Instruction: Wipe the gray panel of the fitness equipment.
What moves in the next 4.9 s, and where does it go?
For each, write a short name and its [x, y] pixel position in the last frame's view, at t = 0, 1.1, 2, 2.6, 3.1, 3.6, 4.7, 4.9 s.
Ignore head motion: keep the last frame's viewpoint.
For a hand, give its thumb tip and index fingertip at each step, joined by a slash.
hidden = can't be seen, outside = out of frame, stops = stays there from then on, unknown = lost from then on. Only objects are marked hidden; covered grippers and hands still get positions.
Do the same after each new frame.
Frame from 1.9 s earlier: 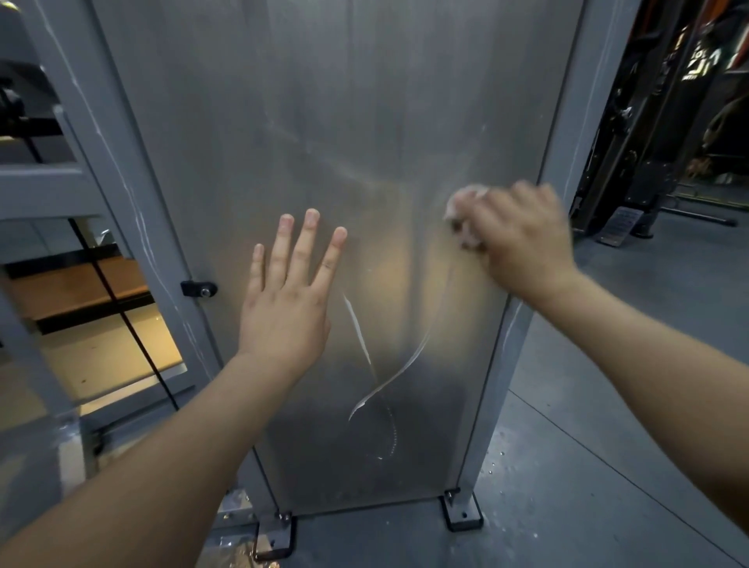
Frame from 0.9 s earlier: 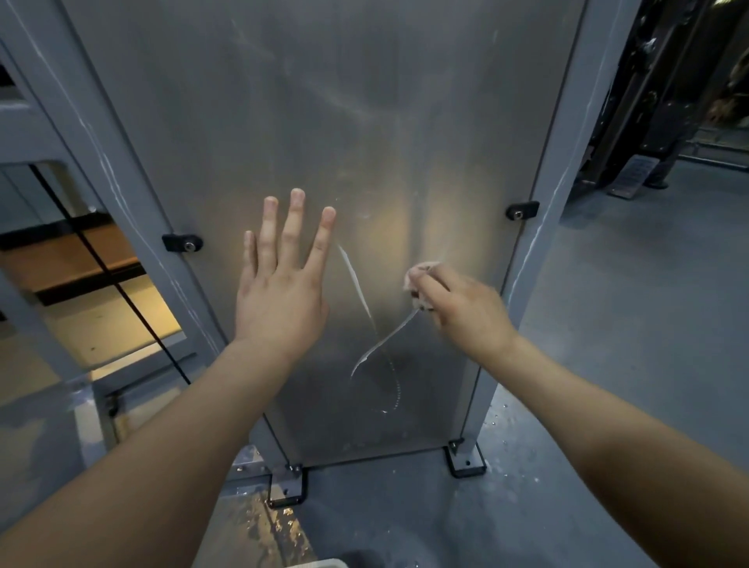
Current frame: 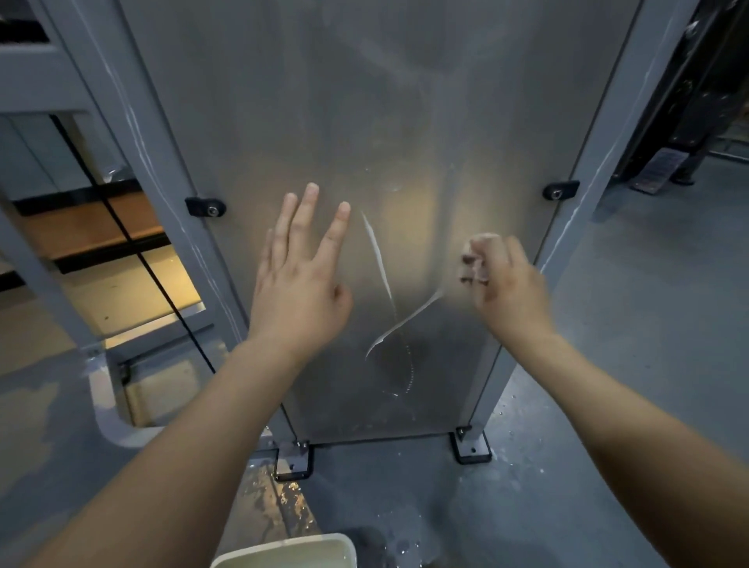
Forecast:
small pale pink rag: [477, 256] [373, 222] [349, 233] [422, 140] [371, 214] [364, 285] [423, 301] [423, 305]
left hand: [336, 286]/[341, 201] [324, 336]/[311, 269] [326, 335]/[310, 273] [326, 332]/[311, 273] [329, 334]/[312, 273] [331, 346]/[316, 286] [342, 369]/[334, 305] [350, 369]/[336, 307]
right hand: [482, 278]/[473, 252] [382, 244]/[361, 222] [348, 252]/[339, 237] [435, 131]/[441, 123] [373, 229]/[363, 212] [380, 288]/[363, 282] [436, 313]/[422, 306] [438, 314]/[424, 309]

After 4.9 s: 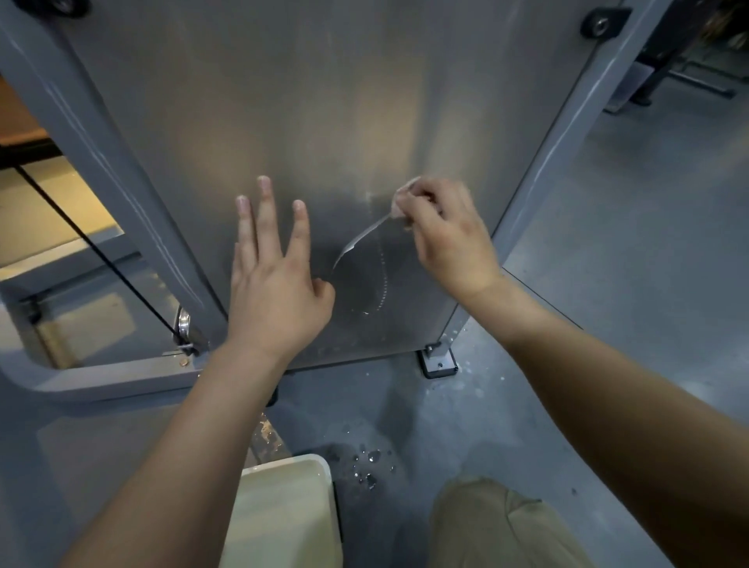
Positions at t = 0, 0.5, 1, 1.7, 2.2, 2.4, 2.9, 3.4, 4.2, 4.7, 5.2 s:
small pale pink rag: [406, 200] [435, 210] [378, 210] [390, 206] [349, 265] [372, 234] [341, 262] [329, 291] [341, 285] [383, 249] [379, 307]
left hand: [317, 281]/[295, 201] [316, 283]/[294, 202] [299, 290]/[289, 207] [303, 290]/[289, 208] [303, 314]/[290, 235] [295, 320]/[288, 240] [282, 327]/[283, 251] [293, 327]/[285, 253] [295, 325]/[286, 253] [320, 329]/[291, 256] [320, 330]/[293, 256]
right hand: [425, 212]/[407, 205] [447, 224]/[427, 213] [385, 222]/[371, 219] [403, 221]/[384, 216] [353, 269]/[344, 265] [382, 239]/[366, 228] [352, 266]/[337, 261] [340, 296]/[326, 292] [350, 292]/[335, 290] [391, 248]/[378, 248] [388, 311]/[376, 310]

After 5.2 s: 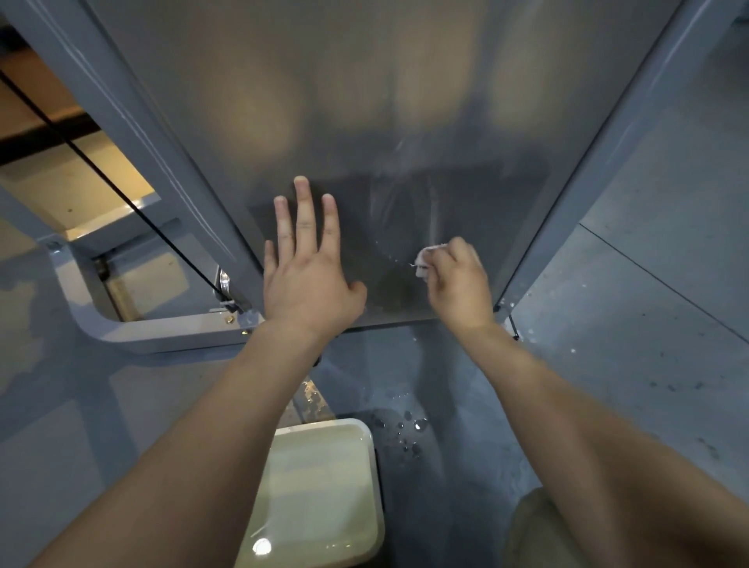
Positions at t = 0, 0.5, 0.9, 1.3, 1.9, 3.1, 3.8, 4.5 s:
small pale pink rag: [427, 260] [410, 277] [389, 264] [378, 243] [400, 270] [384, 137] [235, 396] [275, 485]
left hand: [357, 283]/[324, 193] [349, 283]/[322, 193] [330, 277]/[321, 192] [325, 279]/[320, 193] [328, 287]/[327, 196] [322, 285]/[319, 203] [205, 412]/[194, 394] [255, 470]/[263, 485]
right hand: [438, 265]/[424, 263] [423, 286]/[407, 282] [403, 274]/[388, 274] [393, 251]/[380, 252] [414, 281]/[399, 280] [405, 154]/[382, 151] [234, 386]/[236, 375] [284, 462]/[294, 480]

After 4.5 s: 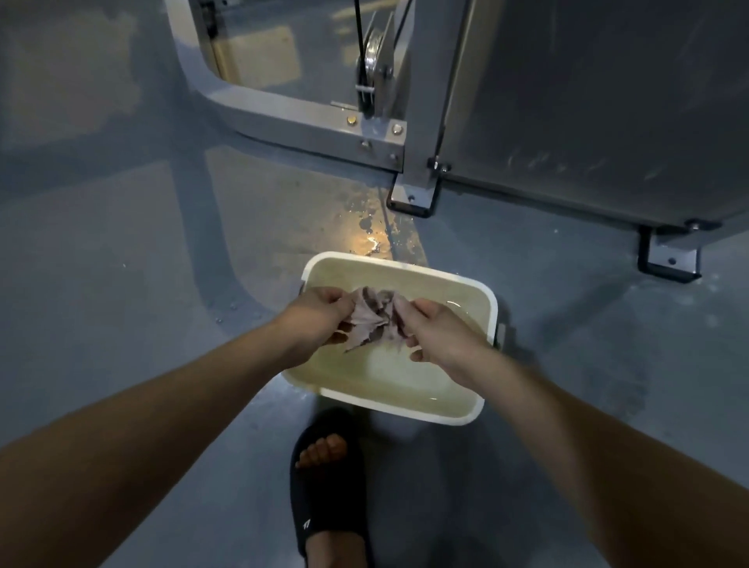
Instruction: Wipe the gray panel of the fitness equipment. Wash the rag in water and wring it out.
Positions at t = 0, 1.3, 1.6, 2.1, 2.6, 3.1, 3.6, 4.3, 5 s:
small pale pink rag: [373, 317] [380, 347] [376, 330] [385, 335] [373, 346] [388, 331] [392, 318] [378, 325] [384, 328]
left hand: [355, 294]/[360, 312] [382, 319]/[384, 328] [377, 321]/[384, 321] [372, 316]/[374, 327] [384, 308]/[387, 326] [370, 312]/[376, 330] [382, 306]/[378, 313] [371, 289]/[380, 309] [353, 299]/[361, 320]
right hand: [393, 298]/[394, 320] [390, 323]/[380, 349] [385, 313]/[377, 341] [392, 323]/[389, 335] [388, 304]/[381, 344] [417, 309]/[410, 328] [411, 308]/[415, 313] [380, 310]/[376, 331] [425, 312]/[433, 312]

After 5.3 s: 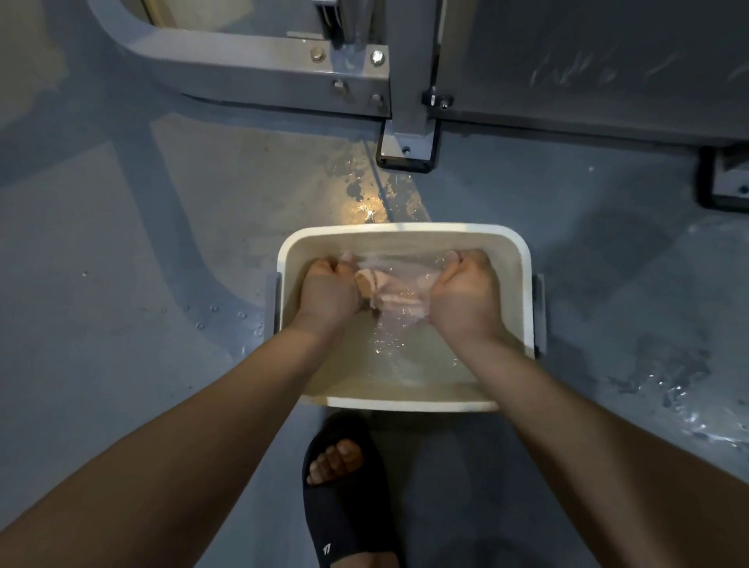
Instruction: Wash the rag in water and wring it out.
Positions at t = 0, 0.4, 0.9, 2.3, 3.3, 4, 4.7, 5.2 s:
small pale pink rag: [396, 292] [388, 244] [390, 250] [379, 260] [354, 276] [376, 248] [383, 248] [377, 261]
white rectangular plastic basin: [405, 317] [398, 261] stops
left hand: [347, 251]/[358, 267] [336, 215]/[344, 228] [347, 254]/[347, 249] [373, 234]/[383, 242] [362, 250]/[363, 258] [348, 198]/[370, 241] [361, 257]/[361, 255] [373, 236]/[388, 255]
right hand: [453, 253]/[451, 264] [447, 199]/[444, 213] [438, 235]/[431, 241] [381, 231]/[386, 268] [356, 249]/[356, 290] [401, 207]/[401, 246] [397, 238]/[415, 236] [371, 264]/[367, 273]

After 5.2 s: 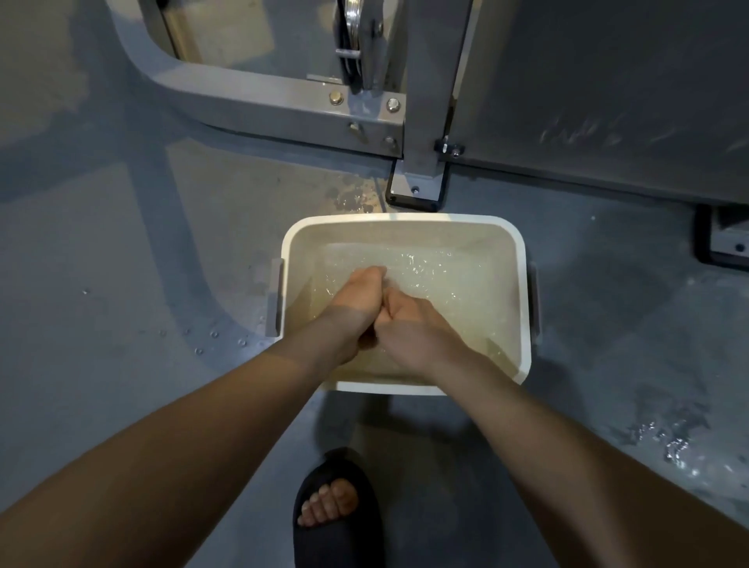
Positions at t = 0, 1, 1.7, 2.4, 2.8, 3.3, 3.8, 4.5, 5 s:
small pale pink rag: [384, 300] [396, 297] [382, 301] [366, 305] [381, 305] [399, 304] [394, 272] [428, 284] [422, 282]
left hand: [381, 274]/[395, 294] [366, 298]/[360, 294] [396, 287]/[396, 298] [375, 288]/[380, 287] [383, 295]/[394, 284] [397, 313]/[399, 286] [394, 287]/[395, 262] [408, 292]/[396, 258] [397, 286]/[422, 302]
right hand: [378, 303]/[373, 311] [413, 298]/[426, 283] [379, 266]/[376, 304] [369, 287]/[360, 308] [371, 311]/[362, 301] [395, 285]/[396, 311] [423, 270]/[405, 282] [440, 307]/[422, 299] [476, 279]/[432, 296]

